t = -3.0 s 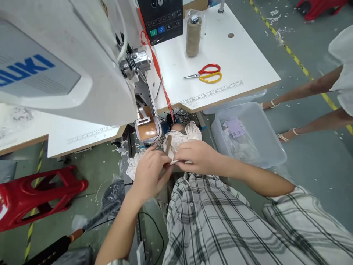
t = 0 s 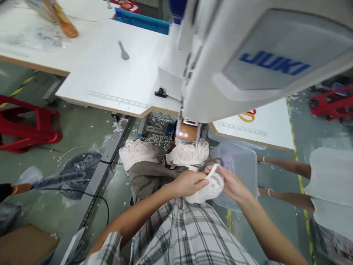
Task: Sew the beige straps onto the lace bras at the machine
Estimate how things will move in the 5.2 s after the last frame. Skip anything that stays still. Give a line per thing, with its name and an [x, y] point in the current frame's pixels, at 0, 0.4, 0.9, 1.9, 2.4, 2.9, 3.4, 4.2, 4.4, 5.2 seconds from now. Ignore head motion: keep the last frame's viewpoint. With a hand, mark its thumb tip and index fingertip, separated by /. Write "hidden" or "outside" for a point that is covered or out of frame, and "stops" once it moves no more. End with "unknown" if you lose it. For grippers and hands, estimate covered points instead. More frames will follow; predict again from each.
white lace bra with beige straps: [207, 188] [200, 166] [210, 163] [208, 163] [201, 169] [204, 168] [207, 162] [210, 163] [211, 163] [214, 163]
left hand: [208, 181]/[199, 186] [179, 166]/[176, 170] [174, 153]/[169, 154] [204, 164]/[200, 170] [195, 163]/[195, 166] [192, 164]/[190, 169] [198, 160]/[197, 163] [206, 162]/[209, 162] [206, 162]/[208, 163] [203, 143]/[199, 145]
right hand: [217, 160]/[211, 160] [248, 149]/[248, 154] [302, 143]/[294, 148] [206, 167]/[204, 169] [201, 175]/[198, 178] [198, 172]/[194, 178] [205, 169]/[199, 172] [211, 159]/[213, 167] [212, 162]/[212, 170] [209, 142]/[212, 148]

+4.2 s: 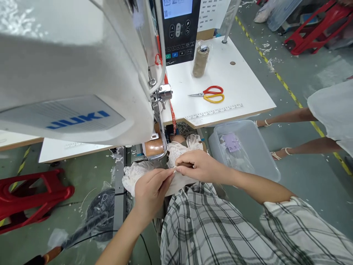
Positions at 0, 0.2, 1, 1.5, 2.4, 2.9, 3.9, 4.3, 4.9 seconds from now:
white lace bra with beige straps: [176, 172] [178, 172] [173, 174] [167, 165] [169, 162] [170, 154] [178, 151] [175, 153] [168, 165]
left hand: [171, 174]/[174, 172] [170, 173]/[174, 174] [154, 161]/[156, 161] [139, 159]/[152, 150] [145, 159]/[153, 148] [146, 153]/[151, 148] [149, 153]/[151, 144] [146, 153]/[151, 145] [150, 168]/[156, 166]
right hand: [176, 168]/[182, 174] [178, 170]/[182, 177] [163, 155]/[168, 160] [155, 146]/[162, 151] [164, 147]/[155, 135] [159, 135]/[152, 135] [161, 133]/[148, 130] [160, 133]/[148, 129] [167, 161]/[170, 164]

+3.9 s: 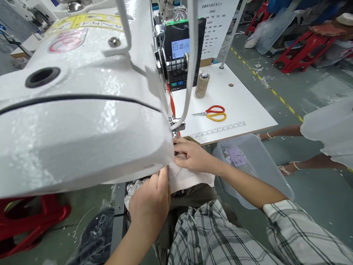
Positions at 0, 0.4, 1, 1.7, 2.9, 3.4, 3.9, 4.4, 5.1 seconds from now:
white lace bra with beige straps: [189, 177] [186, 179] [179, 192] [159, 201] hidden hidden [164, 223] [169, 200] [175, 189]
red and yellow scissors: [212, 113] [212, 113] [212, 113] [212, 113] hidden hidden hidden [187, 197] [186, 195]
left hand: [160, 179]/[161, 168] [158, 179]/[161, 169] [162, 196]/[166, 191] [137, 201]/[138, 202] [84, 250]/[88, 242] [145, 234]/[130, 259] [134, 214]/[141, 221] [152, 201]/[157, 198] [162, 195]/[164, 198]
right hand: [172, 158]/[159, 155] [171, 159]/[159, 154] [179, 188]/[180, 190] [147, 195]/[150, 193] unknown

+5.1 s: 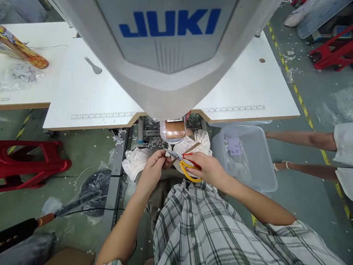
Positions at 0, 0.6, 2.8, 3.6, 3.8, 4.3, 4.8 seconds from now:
white lace bra with beige straps: [182, 152] [183, 151] [180, 181] [194, 140] [191, 139] stops
red and yellow scissors: [187, 164] [187, 165] [231, 97] stops
right hand: [188, 166]/[183, 158] [188, 173]/[184, 160] [159, 148]/[161, 148] [187, 110]/[188, 111] [182, 107]/[181, 110] [179, 102]/[180, 106] [179, 103]/[179, 105]

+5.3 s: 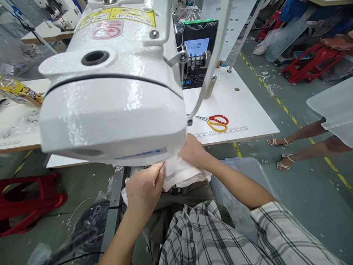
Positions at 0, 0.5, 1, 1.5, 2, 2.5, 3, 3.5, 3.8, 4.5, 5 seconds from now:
white lace bra with beige straps: [181, 172] [182, 173] [183, 171] [183, 172] [181, 172] [178, 189] [182, 195] [187, 195] [185, 194] [189, 191] [211, 211]
left hand: [161, 166]/[164, 163] [161, 168]/[164, 163] [162, 169]/[164, 164] [162, 170]/[163, 166] [159, 172]/[161, 166] [157, 182]/[160, 174] [174, 201]/[177, 198] [181, 206]/[184, 201] [178, 204]/[179, 207] [167, 192]/[168, 193] [216, 198]/[211, 201]
right hand: [167, 141]/[168, 143] [168, 142]/[167, 142] [171, 143]/[169, 142] [173, 146]/[171, 146] [174, 148]/[173, 147] [184, 172]/[183, 172] [192, 226]/[190, 231] [193, 217]/[188, 220] [208, 171]/[198, 164] [227, 177]/[226, 178] [212, 192]/[208, 177]

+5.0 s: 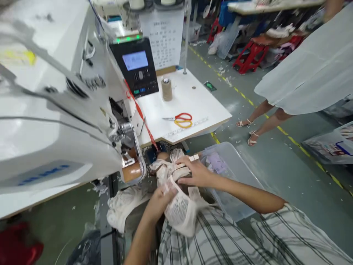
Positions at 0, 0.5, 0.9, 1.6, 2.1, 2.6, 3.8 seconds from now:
white lace bra with beige straps: [179, 200] [155, 208] [146, 205] [150, 198] [150, 195] [139, 196] [146, 197]
left hand: [179, 187]/[180, 191] [97, 197]/[99, 204] [7, 235]/[13, 233] [133, 201]/[133, 208] [148, 199]/[148, 198] unknown
right hand: [178, 183]/[174, 171] [165, 205]/[172, 209] [170, 188]/[172, 189] [140, 201]/[140, 199] [148, 177]/[150, 181] [145, 190]/[145, 193] [151, 192]/[148, 196]

